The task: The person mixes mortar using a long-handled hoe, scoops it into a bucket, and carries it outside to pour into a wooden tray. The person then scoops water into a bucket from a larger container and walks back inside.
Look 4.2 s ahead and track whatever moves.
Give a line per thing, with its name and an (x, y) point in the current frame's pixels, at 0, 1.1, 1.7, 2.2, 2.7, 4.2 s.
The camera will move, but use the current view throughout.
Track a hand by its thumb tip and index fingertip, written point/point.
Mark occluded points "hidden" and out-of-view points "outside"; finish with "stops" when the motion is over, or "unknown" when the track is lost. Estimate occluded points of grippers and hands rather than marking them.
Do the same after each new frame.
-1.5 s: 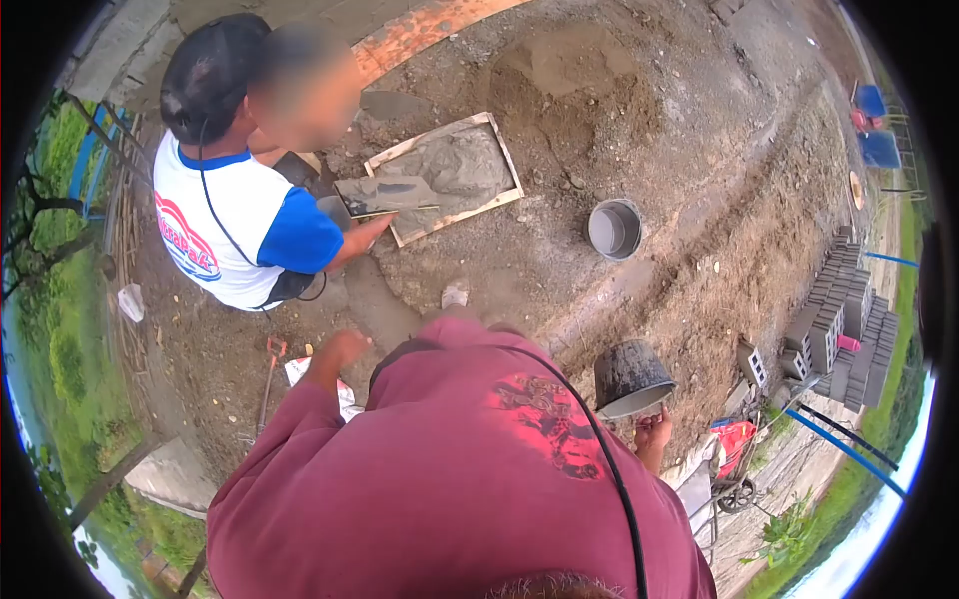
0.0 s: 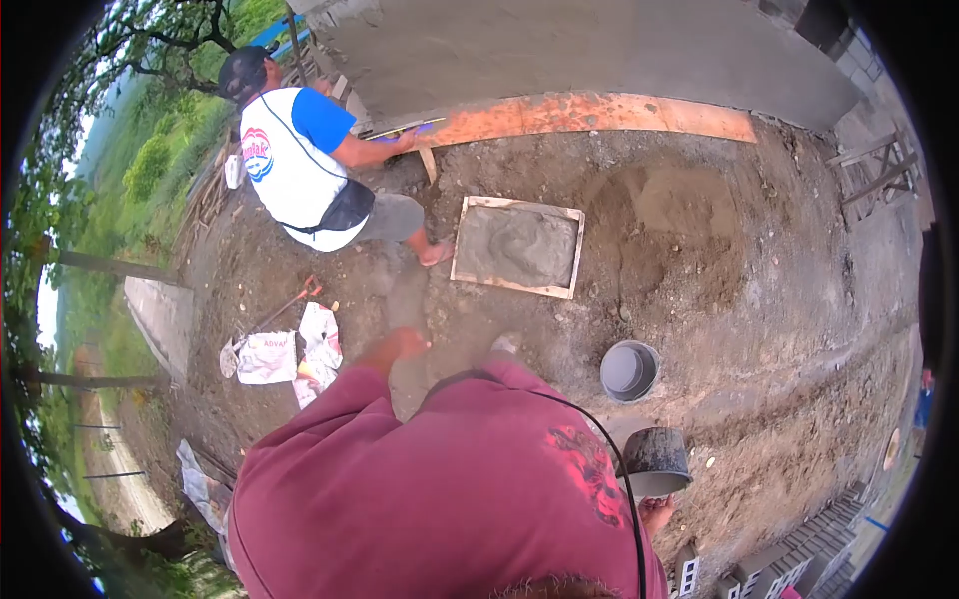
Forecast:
black bucket with wire handle: (655, 461) (641, 486) (636, 483) (636, 485) (631, 494) (630, 483)
left hand: (430, 346)/(421, 345) (471, 338)/(461, 338) (451, 346)/(439, 346) (463, 344)/(453, 343) stops
right hand: (673, 493)/(665, 499) (633, 504)/(633, 499) (635, 495)/(628, 496) (634, 499)/(627, 495) stops

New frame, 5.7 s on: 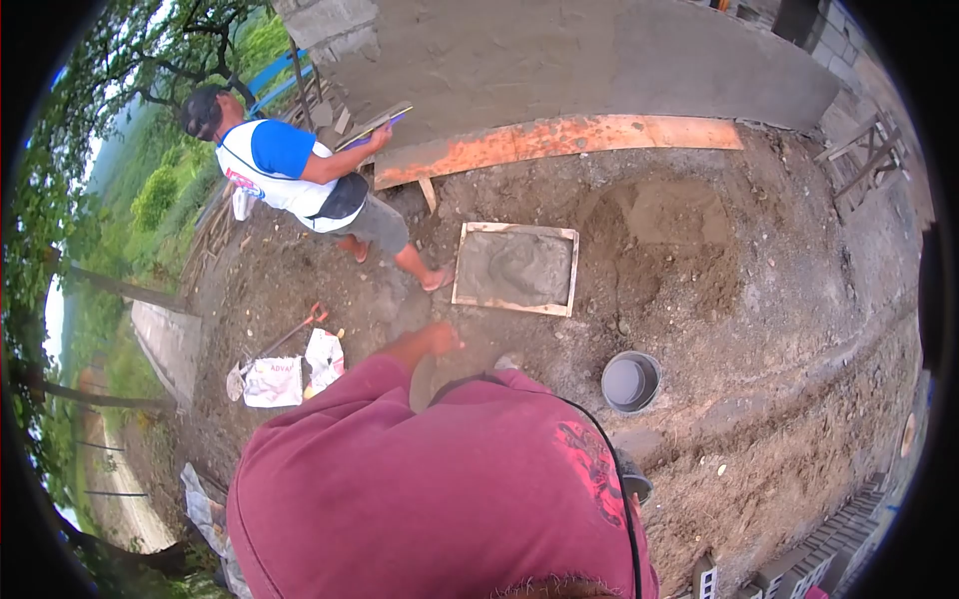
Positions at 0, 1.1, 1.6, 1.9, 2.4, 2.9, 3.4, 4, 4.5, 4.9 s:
black bucket with wire handle: (634, 479) (626, 493) (625, 481) (623, 481) (627, 480) (631, 480) (631, 477) (620, 478) (687, 455) (729, 473)
left hand: (462, 347)/(455, 343) (471, 342)/(463, 340) (468, 341)/(458, 340) (470, 346)/(461, 344) (482, 331)/(469, 329) (475, 336)/(466, 330) (475, 336)/(466, 337) (481, 341)/(471, 342) (568, 284)/(557, 286) (628, 231)/(617, 232)
right hand: (635, 493)/(628, 492) (632, 496)/(624, 497) (637, 491)/(631, 500) (636, 491)/(629, 497) (648, 449)/(642, 458) (646, 458)/(639, 469) (643, 486)/(635, 498) (635, 489)/(629, 497) (705, 479)/(699, 484) (726, 512)/(721, 516)

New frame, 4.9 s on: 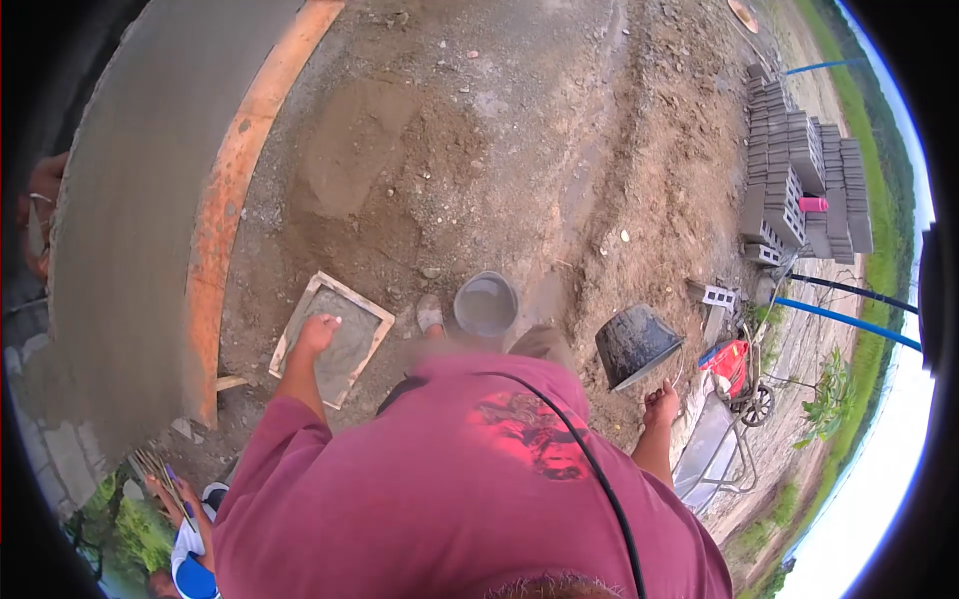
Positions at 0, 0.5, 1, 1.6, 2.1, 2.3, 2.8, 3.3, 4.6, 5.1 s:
black bucket with wire handle: (637, 346) (624, 366) (674, 64) (675, 52) (667, 12) outside outside outside outside hidden
left hand: (339, 320)/(335, 324) (409, 214)/(399, 220) (487, 44)/(473, 53) outside outside outside outside outside unknown
right hand: (665, 378)/(664, 388) (635, 354)/(632, 360) (693, 88)/(692, 93) (685, 52)/(686, 54) (685, 18)/(683, 16) outside outside outside outside unknown

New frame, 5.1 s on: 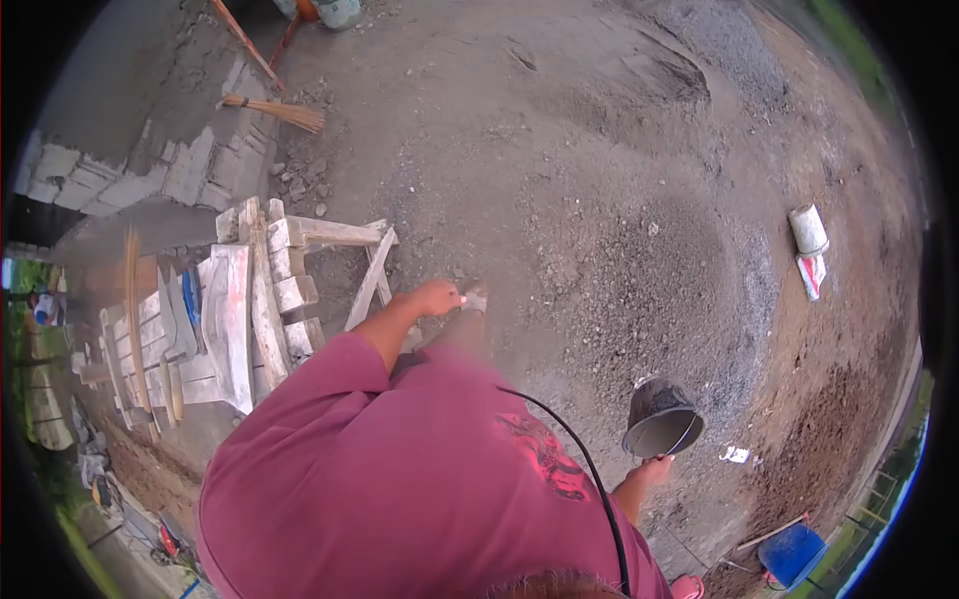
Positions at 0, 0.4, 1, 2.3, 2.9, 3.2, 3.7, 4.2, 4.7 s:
black bucket with wire handle: (662, 419) (628, 342) (643, 118) outside outside outside outside outside outside
left hand: (465, 301)/(455, 301) (433, 173)/(422, 184) (394, 87)/(388, 103) (283, 30)/(281, 38) outside outside outside (251, 5)/(247, 10) (245, 11)/(242, 13)
right hand: (674, 457)/(660, 457) (673, 356)/(659, 363) (651, 110)/(648, 116) outside outside outside outside outside outside

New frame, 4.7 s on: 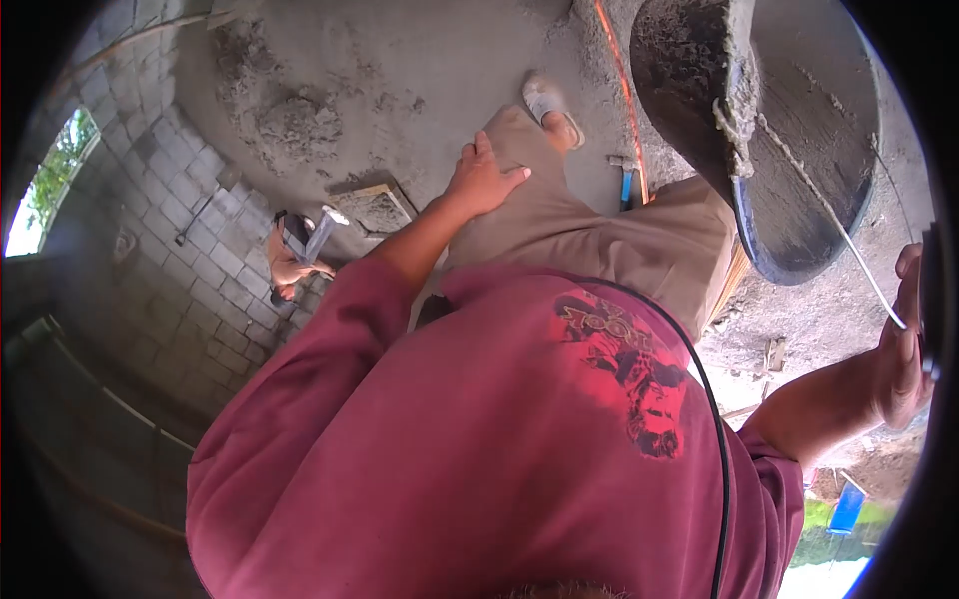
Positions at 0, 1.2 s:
black bucket with wire handle: (757, 127) (340, 112)
left hand: (526, 175)/(474, 133) (462, 198)/(434, 179)
right hand: (915, 324)/(907, 315) (361, 138)/(368, 137)

